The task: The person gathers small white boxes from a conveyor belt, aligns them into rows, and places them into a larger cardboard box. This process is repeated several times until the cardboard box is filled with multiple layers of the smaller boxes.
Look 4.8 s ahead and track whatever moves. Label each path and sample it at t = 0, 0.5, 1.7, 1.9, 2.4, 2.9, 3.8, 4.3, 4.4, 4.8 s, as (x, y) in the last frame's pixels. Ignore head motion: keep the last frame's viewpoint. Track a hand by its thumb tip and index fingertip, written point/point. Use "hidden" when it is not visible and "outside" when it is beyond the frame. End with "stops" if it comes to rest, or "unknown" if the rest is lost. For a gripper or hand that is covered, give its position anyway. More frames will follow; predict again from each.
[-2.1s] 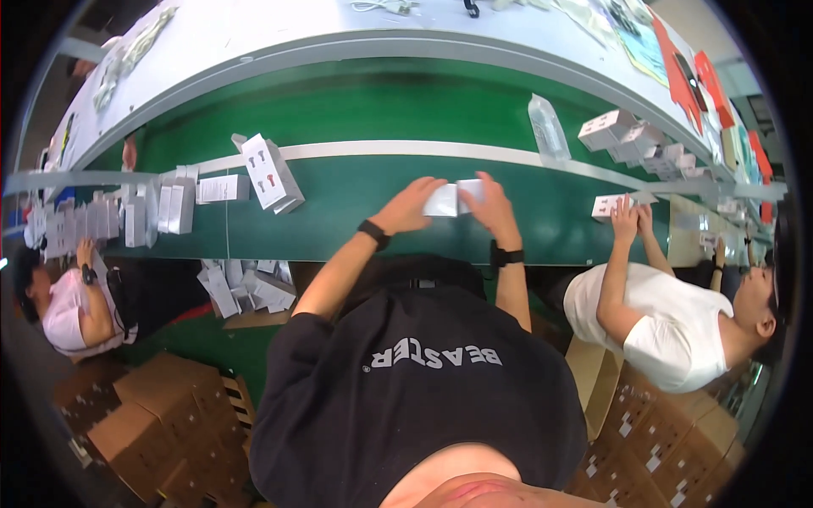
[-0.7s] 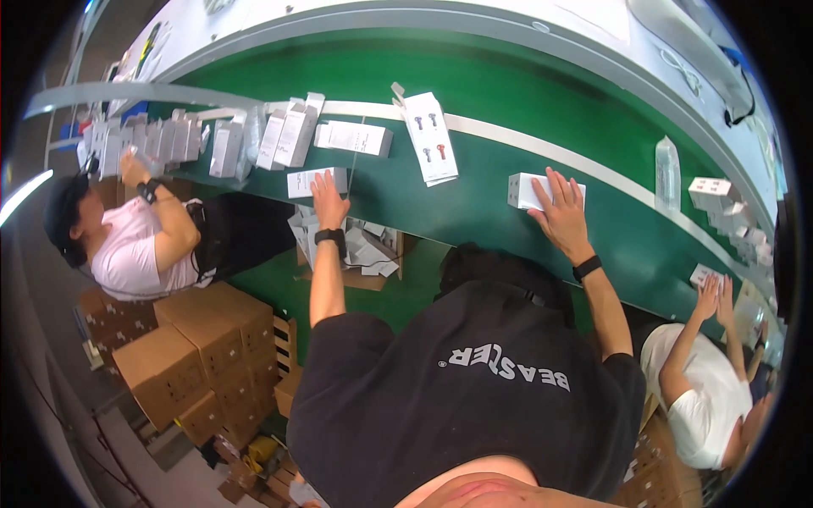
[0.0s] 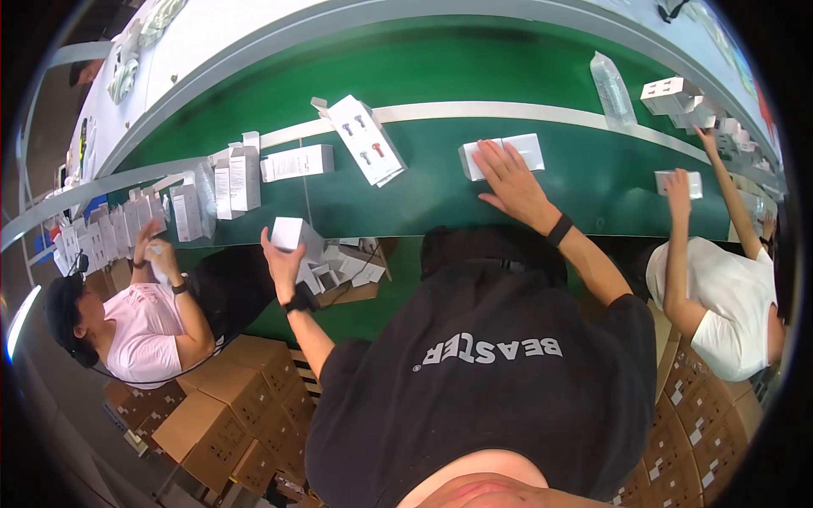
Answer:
small white box: (296, 239) (432, 181) (435, 159) (437, 161) (444, 160) (445, 159) (445, 164) (440, 158) stops
small white box: (677, 184) (677, 184) (544, 150) (543, 148) (544, 163) (542, 160) stops
small white box: hidden hidden (709, 199) (709, 199) (709, 199) (709, 199) (709, 199) (611, 165) (609, 166) (596, 165)
left hand: (299, 243)/(269, 225) (446, 193)/(407, 173) (448, 180)/(442, 136) (455, 181)/(449, 135) (459, 181)/(457, 138) (460, 179)/(458, 136) (465, 179)/(458, 140) (460, 178)/(453, 137) stops
right hand: (488, 192)/(479, 150) (516, 172)/(509, 133) (546, 170)/(549, 130) (544, 171)/(546, 128) (540, 184)/(551, 146) (538, 182)/(552, 144) (558, 192)/(575, 139) (606, 181)/(629, 150) (602, 185)/(621, 149) (575, 176)/(574, 137)

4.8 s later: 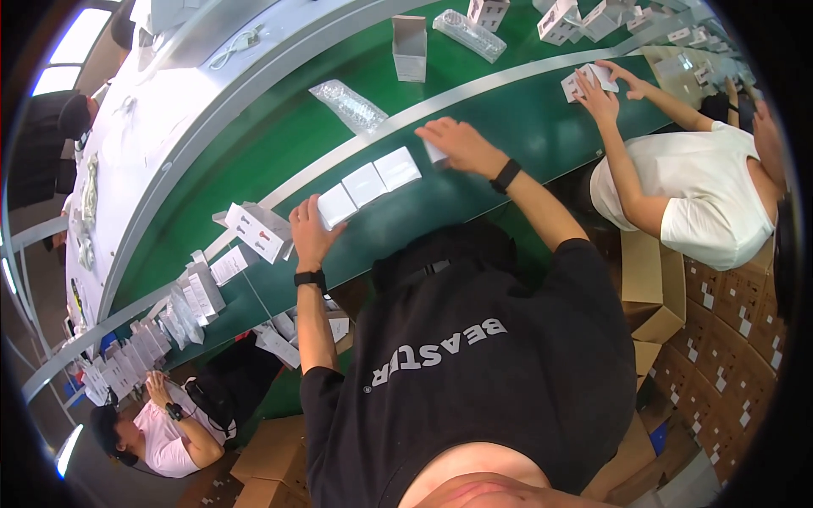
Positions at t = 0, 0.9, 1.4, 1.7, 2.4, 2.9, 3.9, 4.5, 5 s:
small white box: (337, 206) (408, 251) (494, 349) (508, 329) hidden hidden hidden hidden hidden
small white box: (365, 184) (439, 265) (489, 370) (501, 346) hidden hidden hidden hidden hidden
small white box: (314, 218) (386, 243) (506, 337) (522, 321) hidden hidden hidden hidden hidden
small white box: (398, 168) (462, 283) (482, 389) (492, 361) hidden hidden hidden hidden hidden
small white box: (438, 146) (502, 329) (508, 426) (509, 388) hidden hidden hidden hidden hidden
small white box: hidden hidden hidden hidden hidden (478, 92) (504, 102) (400, 200) (404, 185)
small white box: hidden hidden hidden hidden hidden (239, 301) (239, 301) (245, 306) (305, 300)
left hand: (340, 225)/(315, 194) (381, 249)/(410, 224) (493, 341)/(513, 349) (508, 322)/(521, 333) (479, 314)/(494, 311) (349, 269)/(346, 255) (311, 274)/(300, 266) (258, 298)/(233, 281) (276, 297)/(281, 293)
right hand: (447, 162)/(420, 130) (459, 300)/(482, 284) (463, 387)/(483, 392) (475, 359)/(489, 365) (449, 338)/(455, 342) (464, 313)/(468, 311) (515, 105)/(504, 69) (393, 216)/(395, 176) (405, 191)/(409, 150)

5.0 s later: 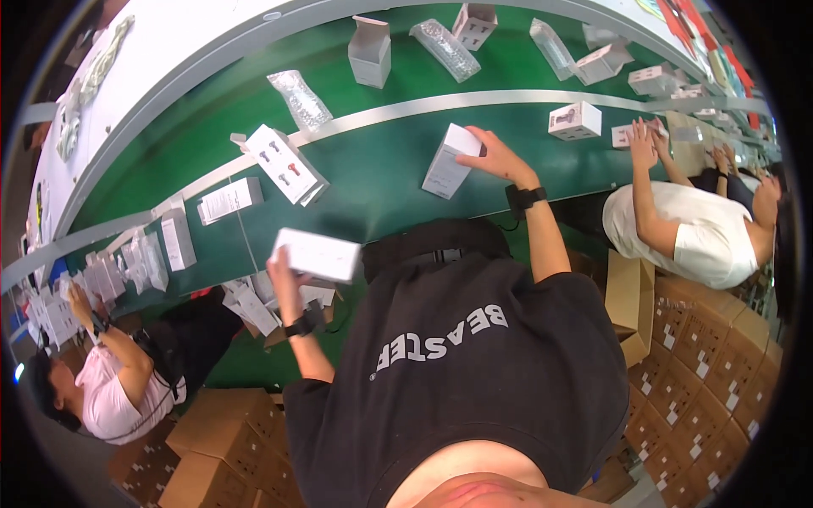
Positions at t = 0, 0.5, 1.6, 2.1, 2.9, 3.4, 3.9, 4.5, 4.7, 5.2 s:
small white box: (451, 160) (452, 157) (446, 154) (445, 158) (441, 161) (442, 159) (450, 158) (443, 159) (444, 160) (415, 167)
small white box: (316, 255) (418, 148) (426, 153) (423, 157) hidden hidden hidden hidden hidden hidden
small white box: (574, 121) (574, 121) (480, 147) (479, 162) (475, 151) (477, 151) (484, 150) (480, 151) (480, 152) (452, 158)
small white box: (628, 136) (628, 136) (628, 136) (628, 136) (535, 137) (493, 151) (503, 149) (495, 152) stops
left hand: (282, 247)/(284, 245) (428, 179)/(398, 144) (438, 176)/(437, 134) (436, 181)/(432, 139) (434, 183)/(425, 140) (437, 180)/(426, 139) (441, 180)/(430, 140) (436, 182)/(426, 139) (440, 182)/(427, 139) (340, 184)/(316, 173)
right hand: (460, 164)/(468, 128) (460, 180)/(456, 136) (478, 133)/(498, 126) (478, 180)/(484, 139) (549, 148)/(560, 115) (505, 172)/(507, 129) (497, 172)/(497, 126) stops

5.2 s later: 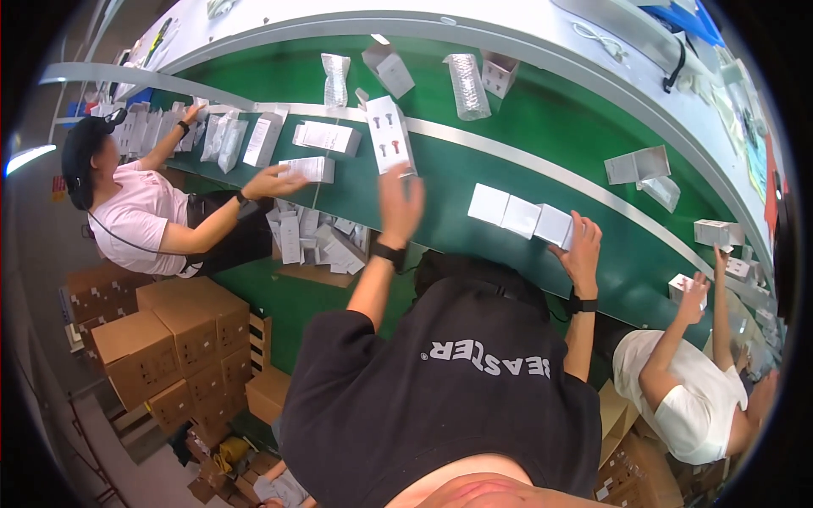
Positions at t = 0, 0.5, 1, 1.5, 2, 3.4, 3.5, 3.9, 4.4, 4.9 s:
small white box: (489, 204) (489, 204) (489, 204) (489, 204) (489, 204) (485, 356) (473, 379) (459, 381) (460, 369) hidden
small white box: (521, 216) (521, 216) (521, 216) (521, 216) (521, 216) (466, 378) (450, 396) (441, 389) (445, 375) hidden
small white box: (567, 233) (559, 231) (556, 228) (554, 225) (554, 225) (447, 422) (429, 437) (428, 415) (434, 400) hidden
small white box: (309, 169) (303, 172) (304, 191) (301, 195) (416, 216) (494, 396) (485, 415) (470, 403) (474, 386) hidden
small white box: (686, 290) (686, 290) (686, 290) (686, 290) (686, 290) (439, 365) (414, 383) (407, 376) (409, 368) hidden
left hand: (422, 182)/(408, 161) (327, 165)/(314, 160) (311, 207)/(307, 201) (314, 204)/(314, 180) (402, 231)/(396, 189) (485, 327)/(508, 352) (476, 357)/(491, 382) (467, 368)/(466, 384) (465, 355)/(467, 372) (437, 258)/(443, 249)

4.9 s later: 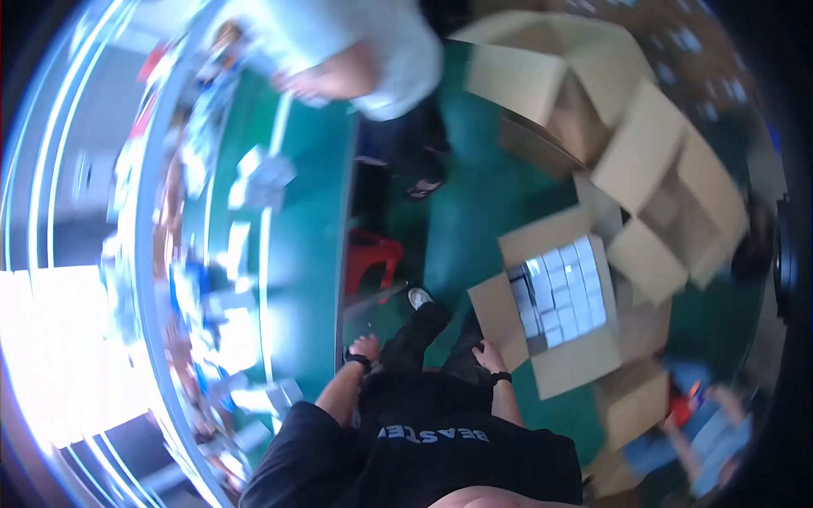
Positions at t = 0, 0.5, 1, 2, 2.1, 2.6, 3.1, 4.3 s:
small white box: hidden (259, 193) (259, 193) (272, 295) (267, 305) (271, 344) (275, 348) (273, 325)
small white box: hidden (290, 150) (288, 142) (302, 293) (301, 297) (293, 286) (272, 280) (274, 302)
small white box: hidden (262, 169) (262, 169) (262, 169) (262, 169) (262, 169) (262, 169) (279, 204)
left hand: (377, 346)/(371, 339) (359, 354)/(345, 359) (353, 346)/(341, 351) (286, 311)/(263, 317) (282, 318)/(259, 324) (280, 345)/(258, 342) (281, 353)/(255, 342) (284, 312)/(255, 316)
right hand: (472, 344)/(480, 337) (431, 292)/(432, 274) (292, 155)/(255, 139) (297, 289)/(272, 299) (298, 292)/(270, 297) (294, 292)/(262, 283) (262, 290)/(247, 262) (267, 205)/(263, 179)

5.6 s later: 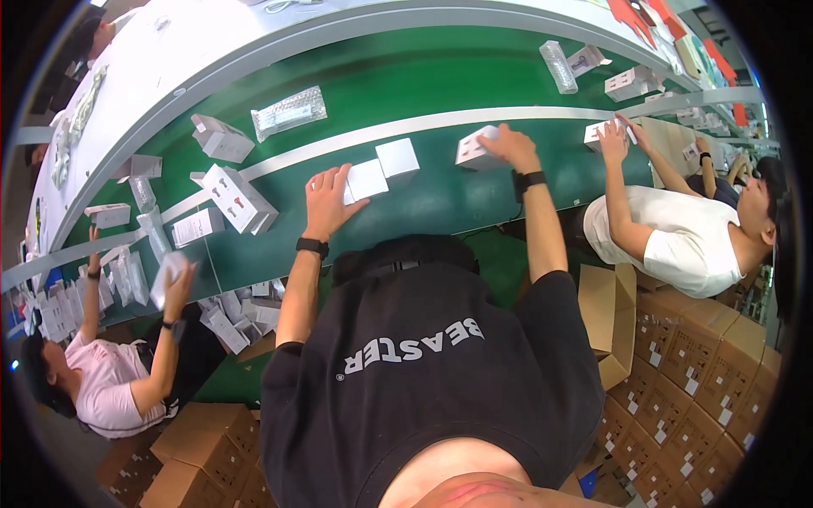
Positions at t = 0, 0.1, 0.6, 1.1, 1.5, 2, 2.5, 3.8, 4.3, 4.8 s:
small white box: (366, 179) (368, 179) (353, 193) (353, 193) (353, 193) (354, 193) (345, 181) (444, 351) (440, 345) (437, 337)
small white box: (398, 160) (398, 160) (398, 160) (398, 160) (398, 160) (390, 179) (380, 180) (431, 367) (428, 363) (427, 353)
small white box: (479, 149) (446, 153) (419, 160) (425, 159) (426, 164) (421, 161) (412, 178) (420, 376) (415, 369) (416, 362)
small white box: hidden (190, 265) (190, 265) (190, 271) (238, 276) (325, 211) (321, 188) (457, 345) (452, 339) (452, 328)
left hand: (364, 200)/(348, 165) (365, 200)/(349, 165) (256, 230)/(230, 219) (206, 268)/(189, 247) (244, 279)/(214, 259) (337, 225)/(305, 191) (318, 201)/(330, 157) (448, 338)/(453, 352) (443, 330)/(448, 345) (420, 333)/(429, 343)
right hand: (477, 139)/(500, 133) (442, 148)/(468, 140) (454, 172)/(438, 127) (460, 175)/(437, 131) (459, 181)/(438, 136) (430, 181)/(419, 143) (421, 189)/(424, 163) (406, 369)/(419, 378) (399, 367)/(415, 375) (411, 342)/(424, 350)

